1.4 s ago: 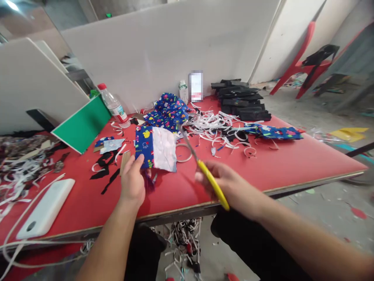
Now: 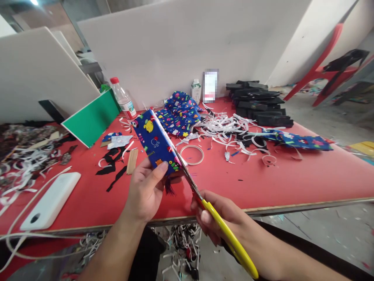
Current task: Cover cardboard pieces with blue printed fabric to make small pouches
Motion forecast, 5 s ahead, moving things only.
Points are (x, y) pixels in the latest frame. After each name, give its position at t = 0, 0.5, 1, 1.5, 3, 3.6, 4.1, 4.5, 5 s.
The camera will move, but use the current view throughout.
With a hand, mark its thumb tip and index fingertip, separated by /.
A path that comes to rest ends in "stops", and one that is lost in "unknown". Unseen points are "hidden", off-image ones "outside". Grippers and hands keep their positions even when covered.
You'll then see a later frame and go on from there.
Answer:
blue printed fabric pouch: (155, 144) (153, 145) (153, 146) (159, 150) (160, 168) (161, 168) (159, 168) (163, 178) (166, 183)
scissors with yellow and red handles: (205, 205) (203, 208) (203, 210) (206, 208) (204, 220) (203, 217) (200, 214) (200, 216) (202, 218)
left hand: (169, 161)/(168, 156) (169, 164)/(167, 159) (171, 169)/(169, 161) (179, 175)/(176, 167) (173, 177)/(173, 170) (176, 175)/(174, 170) (175, 177)/(169, 166) (169, 172)/(164, 163) (170, 174)/(164, 163)
right hand: (194, 210)/(202, 219) (194, 216)/(201, 224) (197, 226)/(194, 225) (202, 222)/(196, 226) (208, 241)/(184, 235) (200, 235)/(189, 231) (203, 241)/(178, 215) (201, 241)/(177, 214) (202, 234)/(179, 222)

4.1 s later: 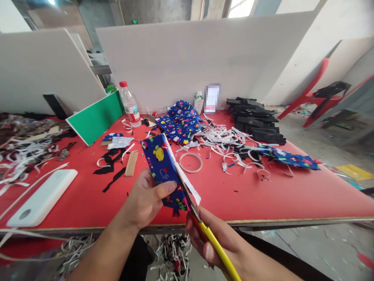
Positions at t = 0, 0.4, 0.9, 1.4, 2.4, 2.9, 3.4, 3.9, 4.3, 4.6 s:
blue printed fabric pouch: (164, 172) (167, 181) (170, 186) (168, 192) (172, 204) (173, 201) (178, 206) (181, 209) (179, 197) (180, 182)
scissors with yellow and red handles: (199, 220) (199, 222) (200, 224) (197, 227) (199, 228) (199, 224) (203, 224) (204, 223) (204, 204) (226, 172)
fabric offcut with white backing: hidden hidden hidden hidden hidden hidden hidden (200, 187) (191, 184) (161, 153)
left hand: (178, 182)/(172, 170) (172, 177)/(167, 168) (174, 178)/(168, 167) (167, 173)/(171, 172) (169, 174)/(167, 174) (171, 171)/(167, 171) (179, 178)/(179, 180) (181, 181)/(180, 183) (176, 164)/(178, 170) (187, 184)/(193, 178)
right hand: (202, 245)/(176, 220) (200, 245)/(175, 219) (202, 238)/(176, 227) (196, 251)/(175, 224) (199, 245)/(173, 234) (197, 237)/(176, 233) (197, 240)/(184, 238) (202, 237)/(177, 227) (196, 204)/(193, 211) (212, 175)/(212, 182)

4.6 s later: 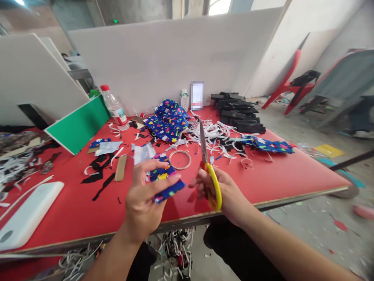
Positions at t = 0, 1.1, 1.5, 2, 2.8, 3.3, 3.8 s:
blue printed fabric pouch: (165, 181) (168, 195) (181, 218) (182, 192) (171, 173) (161, 168) (165, 171)
scissors with yellow and red handles: (207, 166) (196, 190) (206, 177) (198, 185) (215, 182) (201, 194) (200, 190)
left hand: (172, 182)/(176, 176) (157, 168)/(158, 177) (189, 181)/(187, 188) (174, 166)/(169, 171) (177, 168)/(168, 162) (168, 166)/(161, 161) (171, 167)/(162, 163)
right hand: (193, 170)/(197, 176) (183, 202)/(195, 196) (187, 191)/(196, 180) (188, 199)/(192, 186) (201, 189)/(214, 187) (192, 203)/(206, 197) (195, 199)/(209, 200)

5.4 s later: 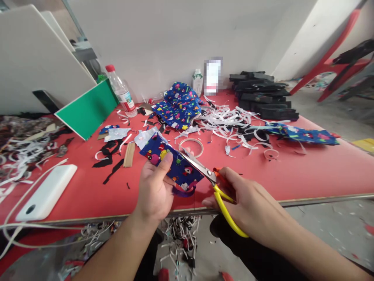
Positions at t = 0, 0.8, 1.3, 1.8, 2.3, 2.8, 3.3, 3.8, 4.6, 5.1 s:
blue printed fabric pouch: (172, 162) (169, 161) (159, 158) (164, 155) (169, 152) (160, 145) (157, 143) (156, 144) (157, 144) (160, 146)
left hand: (173, 151)/(173, 152) (168, 147)/(169, 149) (150, 141)/(152, 139) unknown
right hand: (205, 195)/(224, 191) (202, 184)/(224, 196) (203, 201)/(215, 194) (204, 187)/(227, 193) (208, 193)/(229, 191) (210, 199)/(221, 192) (211, 196)/(218, 189) (212, 194)/(219, 190) (210, 197)/(218, 194) (209, 194)/(225, 200)

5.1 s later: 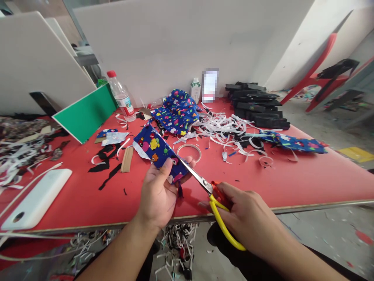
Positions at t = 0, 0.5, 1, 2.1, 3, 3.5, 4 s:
blue printed fabric pouch: (160, 151) (151, 149) (151, 150) (163, 159) (167, 167) (167, 169) (170, 182)
scissors with yellow and red handles: (210, 193) (208, 194) (207, 194) (206, 191) (205, 191) (202, 191) (202, 196)
left hand: (175, 157)/(176, 156) (164, 153)/(166, 154) (163, 154)/(166, 153) (180, 162)/(178, 159) (171, 158)/(170, 152) (170, 157)/(170, 155) (167, 159)/(171, 160)
right hand: (207, 201)/(223, 207) (206, 204)/(214, 200) (202, 202)/(218, 209) (207, 198)/(215, 201) (203, 200)/(213, 199) (204, 201)/(213, 205) (201, 204)/(211, 206)

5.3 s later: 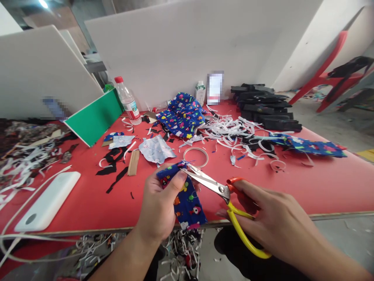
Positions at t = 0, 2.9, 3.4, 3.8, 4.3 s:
blue printed fabric pouch: (183, 195) (199, 202) (215, 197) (165, 155) (150, 174)
scissors with yellow and red handles: (228, 199) hidden (256, 177) (232, 184) (216, 197)
left hand: (187, 168)/(184, 168) (188, 164)/(186, 170) (195, 172)/(188, 183) (191, 169)/(185, 162) (183, 166)/(173, 156)

